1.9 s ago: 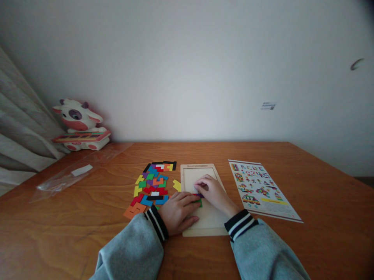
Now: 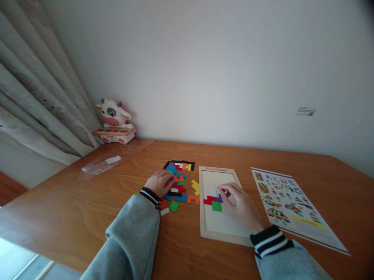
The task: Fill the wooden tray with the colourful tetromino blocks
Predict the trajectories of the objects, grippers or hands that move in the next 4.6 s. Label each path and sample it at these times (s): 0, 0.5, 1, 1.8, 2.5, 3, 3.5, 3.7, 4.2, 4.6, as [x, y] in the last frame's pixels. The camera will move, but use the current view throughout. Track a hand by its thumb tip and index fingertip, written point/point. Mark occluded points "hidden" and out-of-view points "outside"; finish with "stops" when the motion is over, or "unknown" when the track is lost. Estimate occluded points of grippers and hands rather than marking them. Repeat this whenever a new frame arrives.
left hand: [173, 181]/[174, 176] [173, 180]/[174, 178] [175, 183]/[174, 181] [173, 182]/[176, 179] [171, 180]/[172, 178] [178, 183]/[177, 182] [176, 187]/[178, 182] [178, 188]/[178, 184] [174, 187]/[179, 181] [176, 186]/[178, 180]
right hand: [222, 193]/[218, 190] [221, 194]/[217, 191] [221, 193]/[216, 192] [236, 179]/[233, 177] [253, 177]/[253, 176] [254, 177]/[255, 177] [254, 177]/[254, 177] stops

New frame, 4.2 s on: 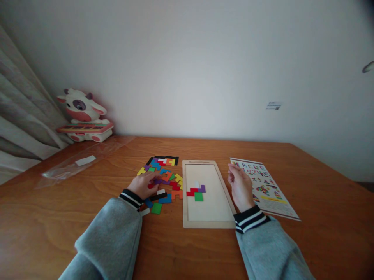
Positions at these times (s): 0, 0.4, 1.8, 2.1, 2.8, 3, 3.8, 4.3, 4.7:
purple L-shaped block: hidden [157, 180] [158, 175] [159, 175] [181, 196] [193, 208] [193, 211] [194, 214] [193, 216]
purple L-shaped block: [164, 182] [164, 182] [171, 181] [167, 182] [209, 176] [210, 183] [205, 212] stops
left hand: [157, 184]/[162, 178] [158, 183]/[161, 177] [161, 175]/[161, 174] [160, 174]/[160, 174] [177, 185]/[179, 183] [196, 211]/[196, 207] [191, 224]/[196, 221] [188, 220]/[200, 215] [189, 221]/[197, 220]
right hand: [230, 167]/[230, 166] [229, 166]/[229, 166] [164, 183]/[169, 183] [165, 180]/[167, 182] [212, 183]/[211, 182] [216, 188]/[214, 187] [207, 217]/[204, 212] [206, 217]/[208, 212] [206, 220]/[209, 215]

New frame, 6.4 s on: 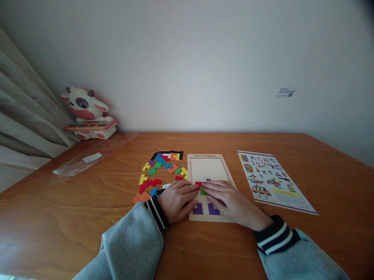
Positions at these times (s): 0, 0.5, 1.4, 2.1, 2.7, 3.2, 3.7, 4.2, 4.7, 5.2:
red Z-shaped block: [199, 185] [199, 187] [199, 190] stops
green square block: [203, 191] [203, 193] [204, 197] stops
left hand: [197, 203]/[202, 194] [197, 204]/[202, 197] [196, 218]/[204, 214] stops
right hand: [209, 198]/[199, 189] [209, 199]/[199, 190] [216, 201]/[200, 195] [209, 207]/[200, 196] [209, 208]/[200, 197] stops

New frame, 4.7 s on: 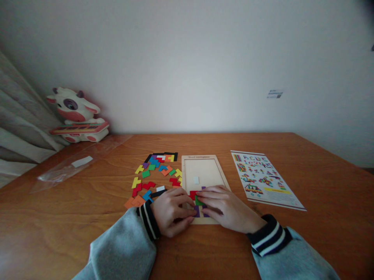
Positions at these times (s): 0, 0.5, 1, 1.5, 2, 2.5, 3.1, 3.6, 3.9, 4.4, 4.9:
left hand: [191, 220]/[198, 216] [191, 219]/[198, 216] [191, 219]/[199, 214] [192, 215]/[200, 204] [191, 209]/[198, 202] [190, 209]/[198, 204] [191, 211]/[198, 206] [191, 214]/[197, 210] [191, 221]/[199, 212] [190, 221]/[197, 216] [190, 220]/[197, 216]

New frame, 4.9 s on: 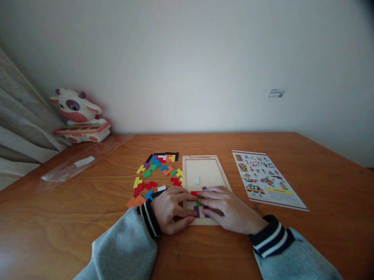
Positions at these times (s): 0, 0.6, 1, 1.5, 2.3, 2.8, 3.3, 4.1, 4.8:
small white block: [198, 180] [198, 180] [198, 180] [198, 180] [198, 180] [197, 181] [197, 185] stops
left hand: [191, 220]/[198, 216] [192, 213]/[200, 203] [193, 214]/[201, 203] [193, 216]/[201, 204] [194, 215]/[201, 205] [194, 216]/[200, 204] [194, 217]/[200, 207] [194, 216]/[201, 207] [177, 187]/[182, 177]
right hand: [204, 212]/[196, 204] [205, 208]/[195, 200] [207, 200]/[198, 192] [209, 199]/[198, 186] [207, 197]/[198, 186] [207, 193]/[195, 181] [207, 195]/[196, 182] [208, 192]/[198, 181] [224, 175]/[220, 172]

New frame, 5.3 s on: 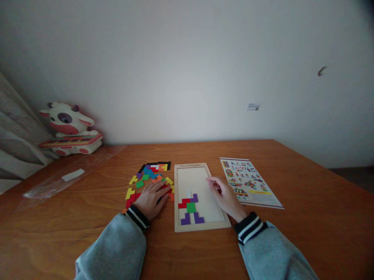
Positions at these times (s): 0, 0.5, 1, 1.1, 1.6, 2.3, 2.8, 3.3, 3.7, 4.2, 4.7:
yellow T-shaped block: [171, 186] [167, 183] [165, 184] [165, 185] [165, 187] [163, 189] [161, 189] [161, 193] [172, 196] [177, 192] [200, 173]
left hand: [167, 195]/[171, 188] [164, 193]/[165, 181] [167, 197]/[170, 188] [167, 197]/[169, 188] [164, 195]/[168, 193] [161, 190]/[163, 187] [161, 192]/[163, 184] [164, 194]/[164, 190] [174, 197]/[177, 193] [175, 197]/[177, 194] [177, 200]/[181, 187]
right hand: [210, 183]/[206, 179] [210, 184]/[207, 181] [210, 185]/[207, 182] [210, 185]/[207, 182] [210, 184]/[206, 181] [210, 185]/[206, 182] [210, 185]/[206, 181] [210, 184]/[207, 180] [201, 191]/[197, 187] [184, 196]/[183, 196] [203, 175]/[201, 173]

